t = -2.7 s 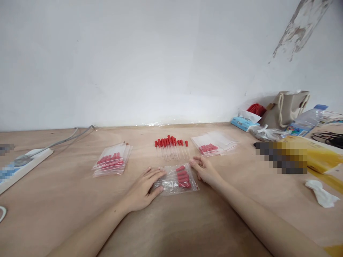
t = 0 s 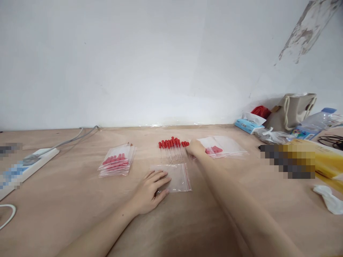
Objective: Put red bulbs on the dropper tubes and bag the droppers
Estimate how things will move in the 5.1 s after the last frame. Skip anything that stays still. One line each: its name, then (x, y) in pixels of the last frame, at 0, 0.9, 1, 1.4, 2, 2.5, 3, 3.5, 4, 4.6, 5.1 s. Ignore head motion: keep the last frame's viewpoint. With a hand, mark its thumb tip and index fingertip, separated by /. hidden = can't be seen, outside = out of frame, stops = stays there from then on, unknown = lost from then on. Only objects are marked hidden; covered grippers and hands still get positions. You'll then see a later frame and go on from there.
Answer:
dropper with red bulb: hidden (201, 162) (197, 164) (184, 175) (178, 181) (175, 184) stops
dropper with red bulb: (186, 148) (186, 148) (186, 148) (186, 148) (186, 148) (186, 148) (188, 146) (202, 163) (185, 175) (176, 181) (176, 181)
left hand: (167, 190)/(173, 179) (168, 189)/(173, 177) (168, 189)/(173, 173) (167, 188)/(172, 171) (166, 185)/(172, 175) (166, 185)/(173, 179) (166, 187)/(172, 180) (166, 187)/(172, 179) (167, 187)/(172, 172) (167, 187)/(172, 177) (166, 188)/(172, 178)

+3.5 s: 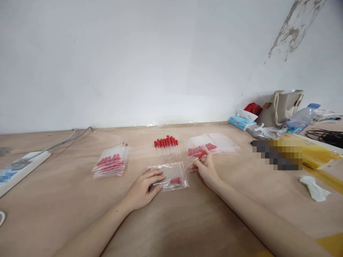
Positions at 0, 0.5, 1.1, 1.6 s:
dropper with red bulb: (196, 161) (180, 173) (171, 179) (171, 179)
right hand: (193, 159)/(201, 150) (187, 172)/(188, 165) (187, 159)/(184, 157) (183, 149)/(182, 146)

